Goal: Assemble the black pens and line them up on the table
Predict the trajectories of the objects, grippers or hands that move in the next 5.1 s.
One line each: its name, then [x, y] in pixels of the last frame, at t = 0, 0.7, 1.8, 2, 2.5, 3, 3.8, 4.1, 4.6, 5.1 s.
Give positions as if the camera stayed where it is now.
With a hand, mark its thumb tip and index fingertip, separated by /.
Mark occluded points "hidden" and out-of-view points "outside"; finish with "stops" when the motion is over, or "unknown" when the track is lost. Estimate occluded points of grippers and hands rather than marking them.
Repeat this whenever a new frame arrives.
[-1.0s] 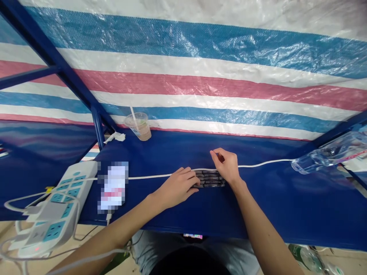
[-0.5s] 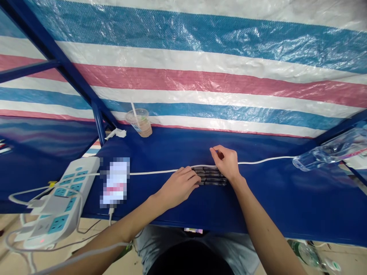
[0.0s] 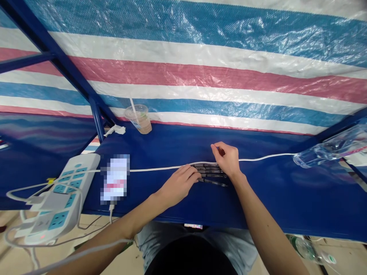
black pen: [211, 182] [205, 143] [203, 148] stops
left hand: [195, 178]/[200, 179] [198, 142]/[199, 142] [199, 150]/[201, 147] stops
right hand: [212, 145]/[213, 151] [209, 147]/[208, 150] [207, 149]/[204, 148] stops

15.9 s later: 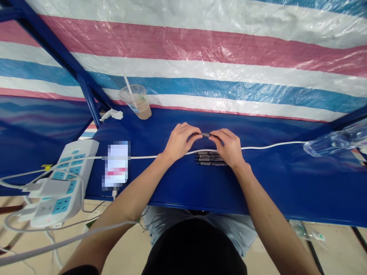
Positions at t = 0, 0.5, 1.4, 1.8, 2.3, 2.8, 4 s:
left hand: [203, 136]/[200, 135] [201, 134]/[199, 135] [193, 127]/[194, 131] [202, 135]/[201, 138] stops
right hand: [210, 137]/[208, 136] [210, 138]/[207, 137] [217, 133]/[213, 133] [207, 138]/[204, 139] [210, 136]/[209, 137] stops

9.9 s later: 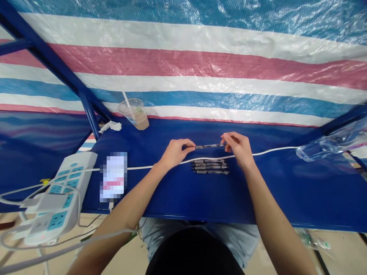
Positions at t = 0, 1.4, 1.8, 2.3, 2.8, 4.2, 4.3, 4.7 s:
black pen: [209, 146] [207, 154] stops
black pen: [210, 172] [209, 174] [209, 150] [203, 143] [203, 146] stops
right hand: [224, 133]/[222, 138] [215, 176]/[215, 178] [218, 154]/[214, 154] [205, 145]/[203, 144] [208, 147]/[206, 148] [205, 149]/[202, 148] stops

